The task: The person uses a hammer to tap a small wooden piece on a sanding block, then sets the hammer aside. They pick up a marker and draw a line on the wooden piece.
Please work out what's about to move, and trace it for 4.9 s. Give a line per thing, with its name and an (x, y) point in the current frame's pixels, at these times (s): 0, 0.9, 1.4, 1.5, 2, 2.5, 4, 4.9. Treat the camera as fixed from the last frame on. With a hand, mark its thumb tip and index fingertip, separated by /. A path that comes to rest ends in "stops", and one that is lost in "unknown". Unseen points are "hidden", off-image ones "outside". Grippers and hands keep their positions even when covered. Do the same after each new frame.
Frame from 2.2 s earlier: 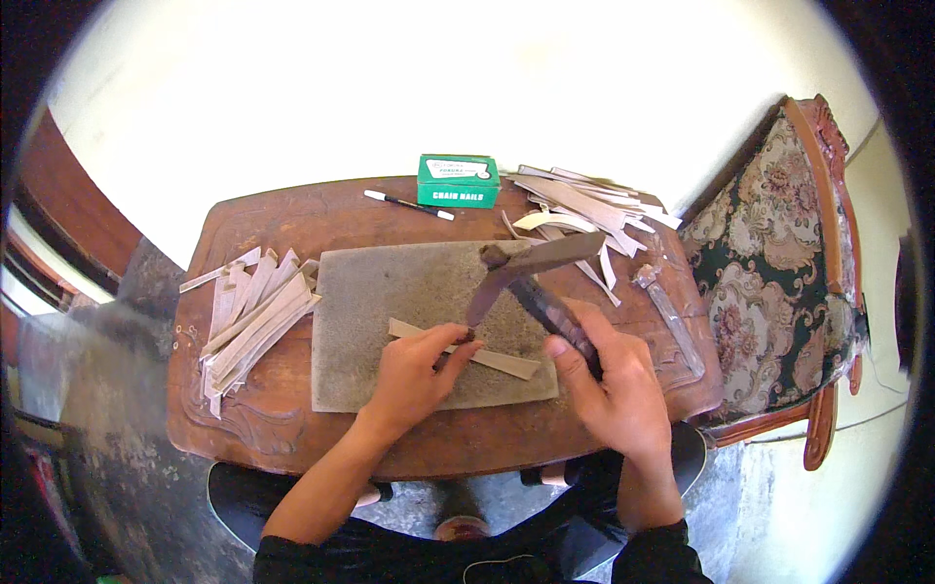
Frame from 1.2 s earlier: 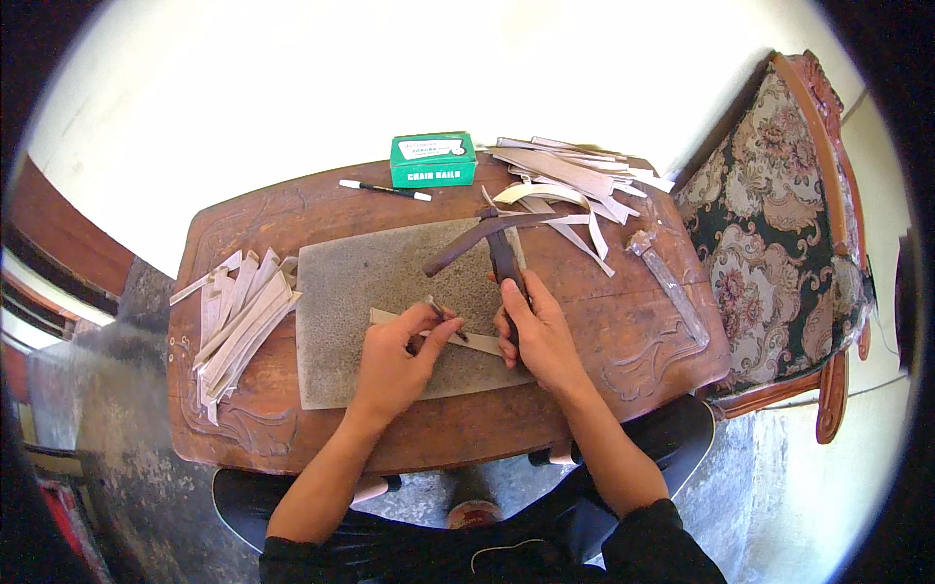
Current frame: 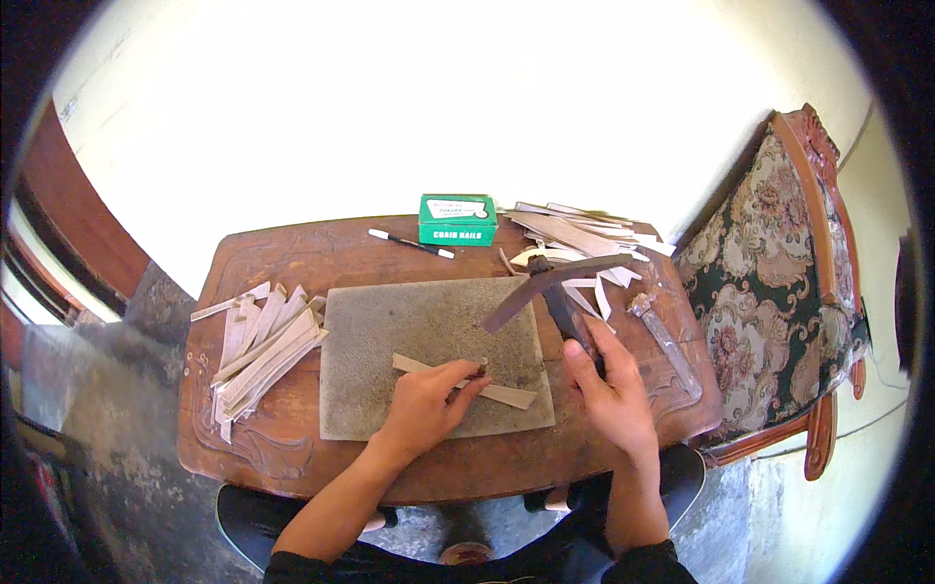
dark metal hammer: (557, 299) (540, 336) (534, 336) (555, 328) (530, 301) (517, 310) (551, 291) (556, 339)
right hand: (565, 345)/(563, 327) (563, 389)/(570, 344) (562, 385)/(568, 347) (565, 383)/(571, 346) (534, 333)/(517, 333) (518, 333)/(502, 333) (557, 338)/(552, 326) (569, 393)/(576, 350)

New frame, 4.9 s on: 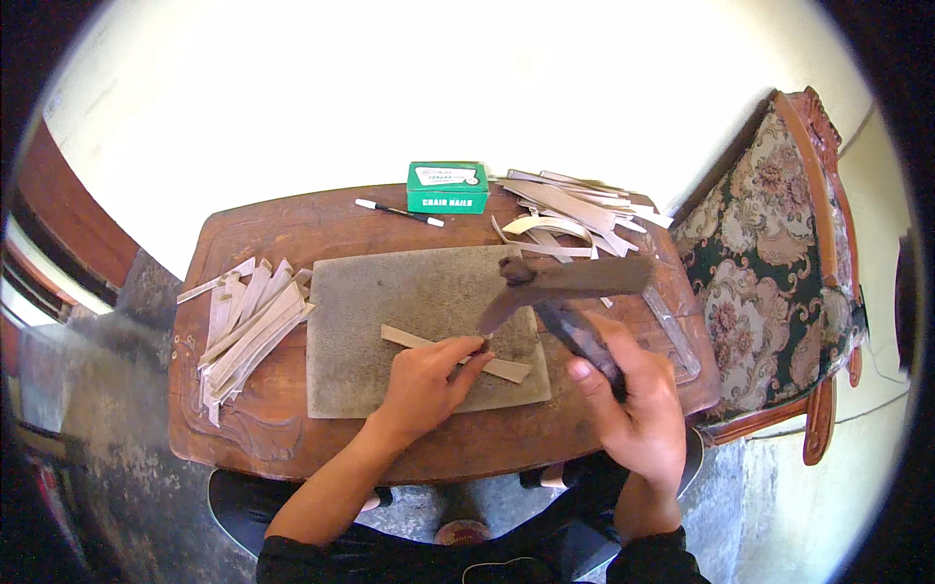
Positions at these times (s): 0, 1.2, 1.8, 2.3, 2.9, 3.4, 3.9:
dark metal hammer: (554, 308) (528, 273) (512, 278) (512, 278) (566, 273) (575, 303) (558, 314)
right hand: (568, 366)/(575, 321) (531, 307)/(516, 305) (513, 305)/(498, 309) (512, 303)/(500, 311) (582, 330)/(584, 302) (588, 367)/(596, 320) (574, 369)/(583, 329)

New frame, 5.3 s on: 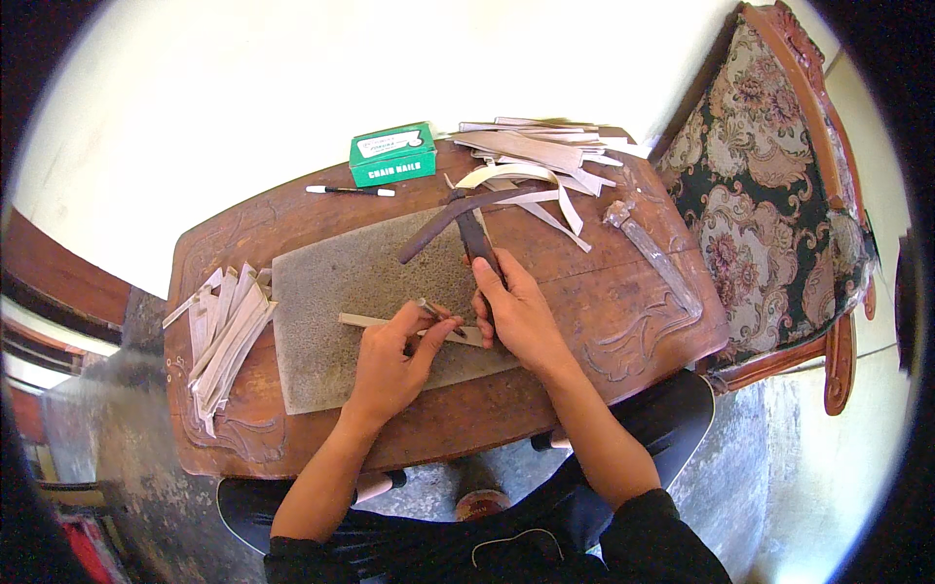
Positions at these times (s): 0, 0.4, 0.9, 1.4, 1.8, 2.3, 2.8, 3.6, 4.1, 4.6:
dark metal hammer: (473, 235) (471, 234) (469, 232) (517, 229) (517, 260) (515, 261) (512, 269) (485, 233) (511, 227) (509, 227)
thin metal hole punch: (441, 317) (446, 320) (455, 311) (462, 320) (468, 315) (470, 315) (469, 317) (441, 309) (447, 310) (450, 311)
left hand: (443, 324)/(441, 321) (457, 331)/(440, 328) (467, 329)/(451, 326) (468, 332)/(459, 320) (473, 332)/(464, 318) (474, 333)/(462, 321) (473, 332)/(462, 322) (450, 317)/(443, 318) (457, 319)/(451, 318) (457, 322)/(448, 322)
right hand: (476, 261)/(470, 275) (474, 262)/(465, 270) (474, 263)/(466, 271) (543, 285)/(548, 254) (550, 328)/(555, 273) (541, 331)/(548, 281) (543, 331)/(552, 281) (492, 256)/(476, 261) (512, 247)/(491, 252) (509, 248)/(489, 252)

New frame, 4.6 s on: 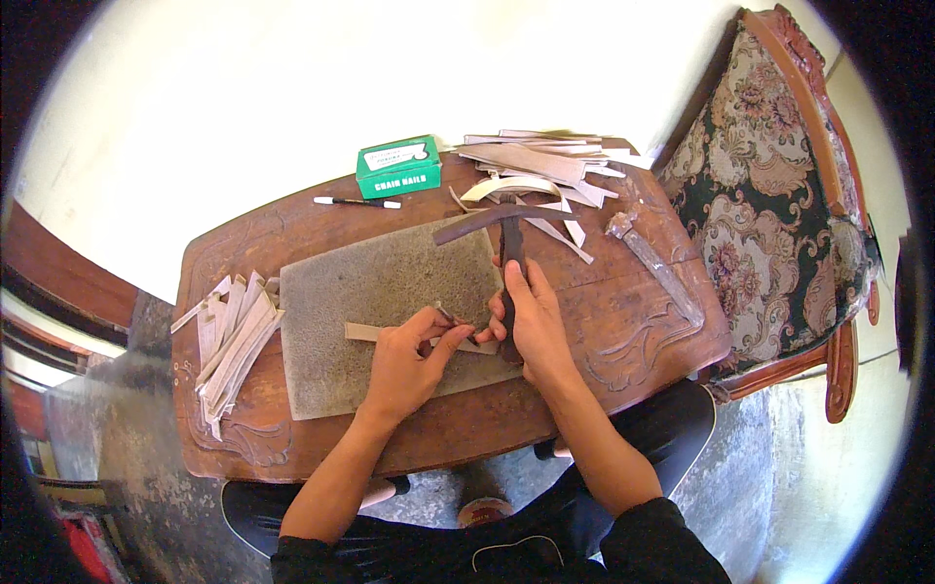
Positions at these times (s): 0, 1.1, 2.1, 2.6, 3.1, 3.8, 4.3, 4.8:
dark metal hammer: (511, 239) (522, 223) (520, 286) (528, 274) (531, 275) (500, 241) (523, 239) (524, 234)
thin metal hole punch: (453, 321) (463, 317) (479, 324) (478, 325) (478, 325) (455, 317) (462, 322) (480, 319)
left hand: (460, 332)/(451, 332) (478, 333)/(460, 334) (485, 339)/(473, 329) (486, 338)/(473, 329) (486, 339)/(472, 329) (464, 326)/(455, 328) (470, 330)/(466, 327) (484, 337)/(479, 328)
right hand: (511, 260)/(491, 263) (524, 259)/(511, 259) (560, 340)/(561, 288) (558, 344)/(564, 296) (555, 337)/(563, 295) (505, 265)/(489, 272) (524, 257)/(502, 264) (525, 256)/(510, 268)

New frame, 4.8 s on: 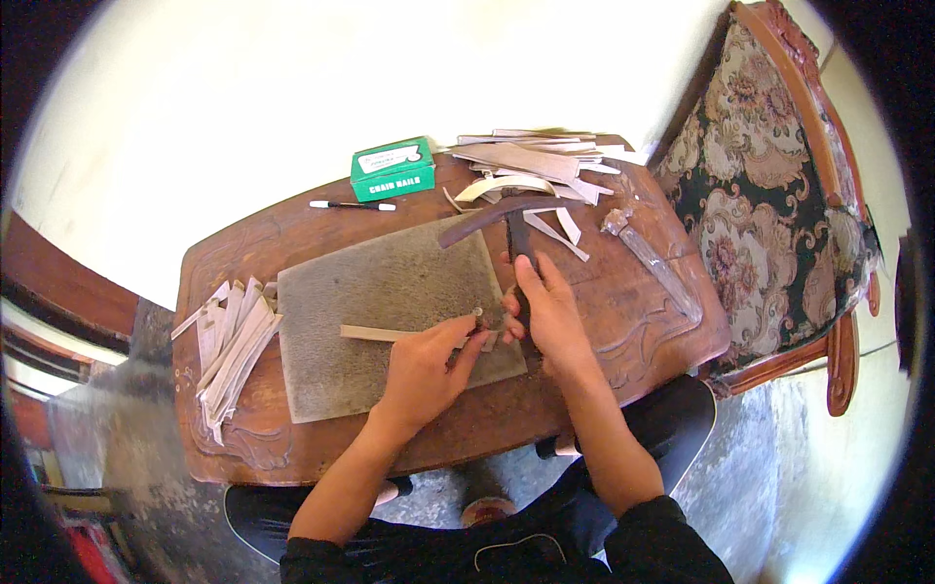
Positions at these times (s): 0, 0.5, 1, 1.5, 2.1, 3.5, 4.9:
dark metal hammer: (519, 234) (561, 253) (551, 277) (548, 275) (547, 267) (406, 273) (439, 292)
thin metal hole punch: (478, 320) (488, 321) (488, 323) (490, 321) (487, 323) (426, 377) (410, 383)
flat tan strip: (418, 339) (418, 339) (418, 339) (418, 339) (418, 339) (418, 339) (224, 354)
left hand: (481, 338)/(477, 328) (488, 341)/(482, 323) (489, 340)/(482, 324) (488, 340)/(482, 326) (487, 340)/(480, 326) (401, 395)/(416, 374) (214, 386)/(205, 373)
right hand: (520, 256)/(506, 269) (586, 321)/(590, 281) (580, 338)/(583, 293) (571, 341)/(578, 295) (573, 333)/(573, 294) (442, 297)/(439, 265) (265, 328)/(251, 317)

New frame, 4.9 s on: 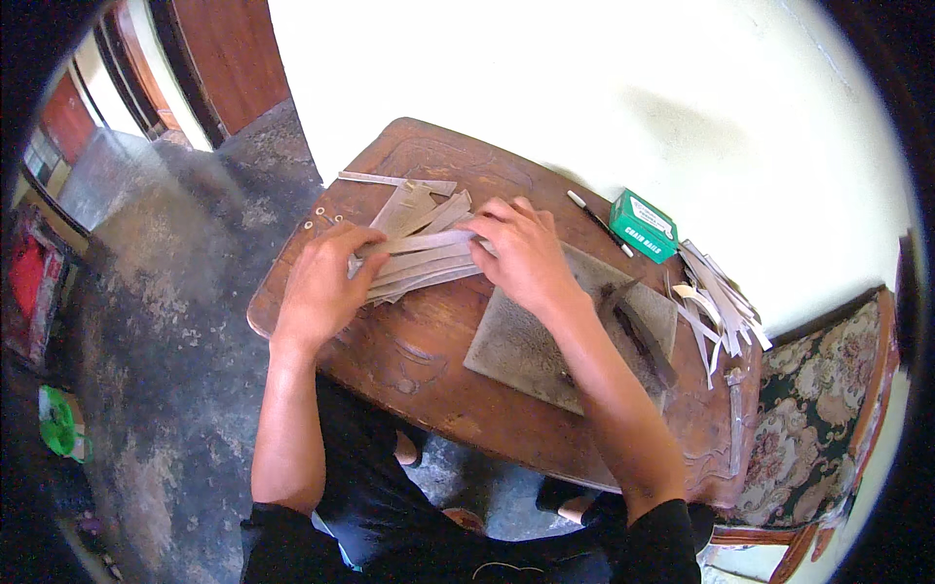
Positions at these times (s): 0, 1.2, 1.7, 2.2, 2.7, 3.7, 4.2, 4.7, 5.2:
dark metal hammer: (628, 317) (628, 317) (628, 317) (628, 317) (628, 317) (628, 317) (628, 317) (624, 309) (652, 307)
tapered tan strip: hidden hidden hidden hidden (728, 313) (729, 313) (594, 375) (597, 377) (588, 351)
left hand: (380, 261)/(375, 240) (648, 342)/(655, 327) (689, 288)/(690, 282) (688, 303)/(696, 298) (705, 299)/(716, 289) (689, 285)/(704, 267) (555, 359)/(576, 337) (544, 335)/(556, 327) (554, 333)/(566, 326)
right hand: (475, 254)/(467, 234) (667, 375)/(667, 359) (710, 337)/(712, 327) (705, 342)/(711, 330) (745, 336)/(750, 319) (743, 342)/(753, 328) (612, 410)/(620, 394) (631, 342)/(643, 323) (613, 365)/(620, 351)

